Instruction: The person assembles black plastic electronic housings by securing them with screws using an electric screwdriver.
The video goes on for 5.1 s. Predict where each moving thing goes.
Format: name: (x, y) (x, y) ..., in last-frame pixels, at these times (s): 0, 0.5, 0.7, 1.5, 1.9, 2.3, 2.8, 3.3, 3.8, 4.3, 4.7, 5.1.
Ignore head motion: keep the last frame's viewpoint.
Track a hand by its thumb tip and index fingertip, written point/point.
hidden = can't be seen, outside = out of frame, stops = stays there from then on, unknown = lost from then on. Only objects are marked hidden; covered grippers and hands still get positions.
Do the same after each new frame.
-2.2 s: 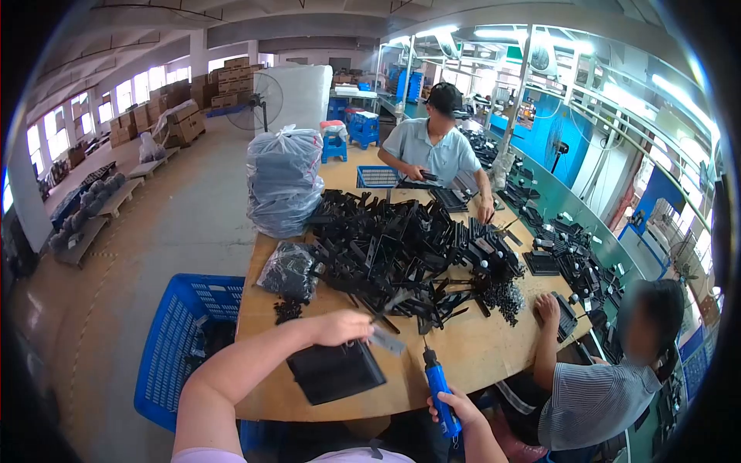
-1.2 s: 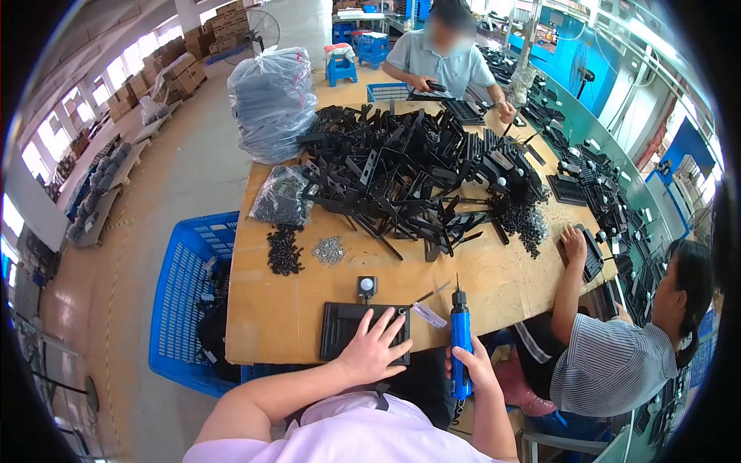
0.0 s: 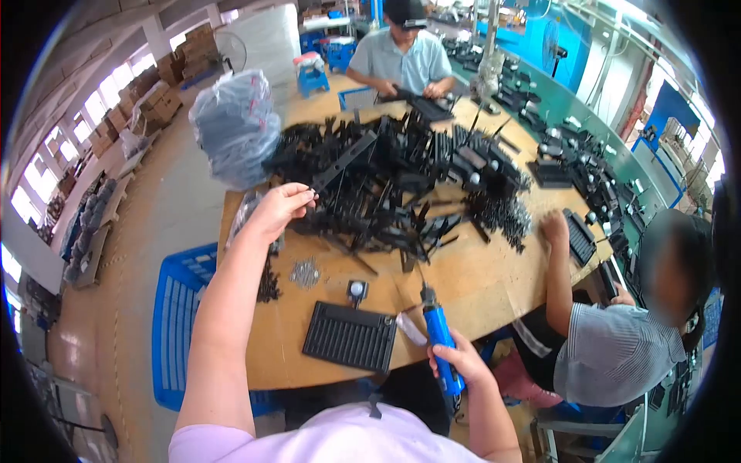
blue electric screwdriver: (441, 340) (440, 343) (441, 343) (440, 346) (438, 342) (439, 342) (451, 349) (427, 407) (429, 416) (461, 423) (463, 414) (460, 417)
black floodlight housing with sensor: (350, 336) (350, 336) (350, 336) (346, 333) (332, 340) (336, 344) (336, 344) (336, 344) (336, 344) (333, 336) (347, 329) (347, 329)
black U-shaped mounting bracket: (344, 161) (331, 372) (337, 370) hidden hidden hidden hidden hidden hidden hidden hidden hidden
small black screw: hidden hidden hidden hidden hidden hidden (290, 277) (364, 346) (369, 358) (421, 358) (431, 341) (423, 343)
left hand: (311, 198)/(312, 199) (306, 373)/(304, 369) (307, 368)/(305, 365) (377, 373)/(373, 345) (337, 392)/(344, 368) (277, 278)/(272, 270) (287, 278)/(287, 277) (356, 346)/(359, 339) (360, 361)/(369, 351) (341, 361)/(347, 339) (319, 289)/(319, 282) (323, 271)/(321, 270)
right hand: (433, 349)/(433, 338) (434, 348)/(433, 335) (437, 345)/(435, 334) (441, 349)/(435, 336) (439, 346)/(434, 334) (438, 346)/(432, 330) (449, 362)/(447, 344) (427, 450)/(417, 400) (433, 455)/(418, 413) (466, 455)/(450, 421) (463, 445)/(449, 410) (457, 446)/(446, 414)

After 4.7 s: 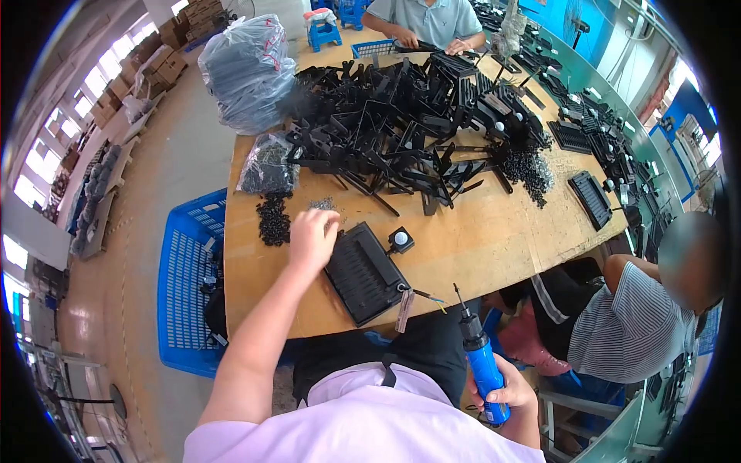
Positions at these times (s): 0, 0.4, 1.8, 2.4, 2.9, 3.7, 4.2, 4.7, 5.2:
blue electric screwdriver: (485, 368) (482, 371) (439, 373) (434, 371) stops
small black screw: (455, 286) (448, 287) hidden (389, 308) stops
left hand: (337, 228)/(337, 220) (340, 211)/(338, 210) (378, 311)/(380, 308) (378, 312)/(379, 309) (379, 305)/(382, 299) (386, 316)/(392, 306) (378, 319)/(384, 311) (377, 318)/(383, 310) (371, 291)/(373, 276)
right hand: (486, 402)/(470, 363) (480, 403)/(467, 368) (432, 398)/(428, 369) (427, 395)/(422, 366) stops

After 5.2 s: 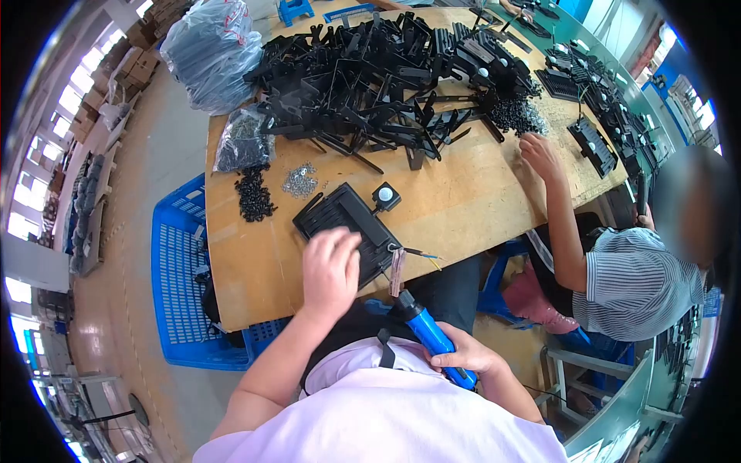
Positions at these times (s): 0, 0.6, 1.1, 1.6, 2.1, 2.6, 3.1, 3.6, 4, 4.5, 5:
blue electric screwdriver: (433, 336) (428, 332) (429, 328) (430, 328) (444, 336) (459, 319) (472, 313) (466, 310) (466, 302) (448, 284) (457, 306)
black floodlight housing with sensor: (348, 231) (347, 234) (347, 230) (345, 232) (345, 233) (336, 234) (322, 254) (320, 254) (335, 262) (343, 249) (344, 249)
left hand: (358, 256)/(358, 240) (357, 236)/(359, 205) (357, 234)/(359, 204) (358, 236)/(358, 206) (319, 245)/(295, 233) (299, 244)/(294, 245) (365, 258)/(342, 201) (341, 311)/(394, 283) (361, 303)/(344, 261) (341, 281)/(345, 255) (260, 179)/(254, 174)
right hand: (429, 363)/(423, 336) (425, 359)/(420, 336) (430, 347)/(416, 329) (444, 339)/(418, 336) (442, 383)/(436, 332) (455, 365)/(457, 324) (460, 342)/(467, 310) (452, 335)/(459, 303) (452, 329)/(460, 294) (435, 308)/(442, 279) (442, 326)/(452, 301)

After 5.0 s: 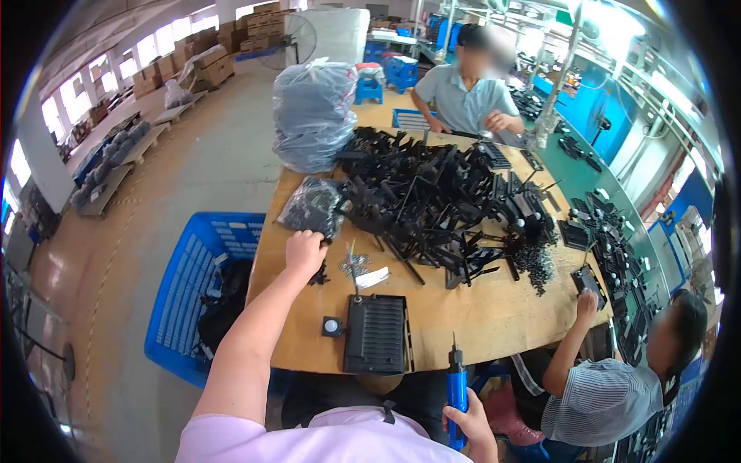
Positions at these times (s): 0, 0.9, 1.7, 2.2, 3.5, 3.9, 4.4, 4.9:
blue electric screwdriver: (457, 397) (456, 399) (427, 407) (429, 409) (453, 422) (450, 428) (439, 421) (436, 417)
black floodlight housing with sensor: (375, 333) (375, 333) (375, 333) (375, 333) (379, 334) (396, 322) stops
black U-shaped mounting bracket: (409, 335) (409, 335) (409, 335) (409, 335) (408, 336) (425, 317) stops
small black screw: hidden (323, 239) (388, 343) (392, 348) (426, 359) (421, 371) (411, 363) (408, 362)
left hand: (322, 249)/(319, 243) (320, 241)/(319, 240) (382, 342)/(387, 340) (386, 348)/(391, 346) (362, 371)/(369, 353) (385, 366)/(394, 348) (385, 364)/(397, 347) (384, 358)/(393, 342)
right hand: (443, 410)/(453, 394) (442, 415)/(453, 393) (420, 435)/(420, 401) (421, 436)/(419, 404) (451, 443)/(440, 421) (444, 449)/(439, 427) (434, 441)/(431, 419) (431, 437)/(428, 417)

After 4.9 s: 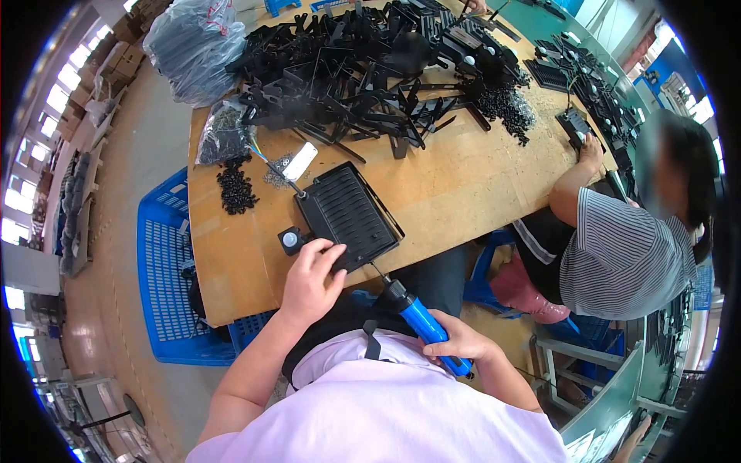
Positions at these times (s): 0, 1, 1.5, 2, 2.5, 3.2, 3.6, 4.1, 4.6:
left hand: (333, 269)/(334, 247) (283, 185)/(276, 184) (329, 247)/(327, 244) (365, 260)/(364, 257) (368, 261)/(368, 258) (365, 259)/(374, 251) (367, 228)/(388, 207) (370, 226)/(383, 216) (370, 225)/(383, 216)

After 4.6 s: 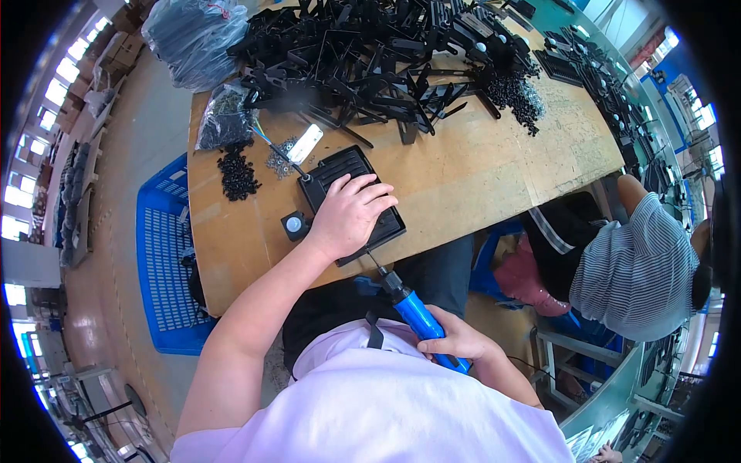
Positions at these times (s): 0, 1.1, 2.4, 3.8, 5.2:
blue electric screwdriver: (423, 321) (421, 312) (431, 303) (444, 300) (439, 241)
black floodlight housing with sensor: (351, 204) (351, 197) (353, 195) (232, 214) hidden
black U-shaped mounting bracket: (384, 190) (384, 182) (387, 181) (235, 153) hidden
left hand: (378, 211)/(391, 201) (378, 204)/(397, 187) (375, 202)/(395, 171) (183, 214)/(180, 194) (146, 228)/(140, 223)
right hand: (416, 349)/(411, 318) (417, 341)/(414, 312) (437, 321)/(415, 306) (438, 323)/(441, 289) (425, 260)/(431, 243)

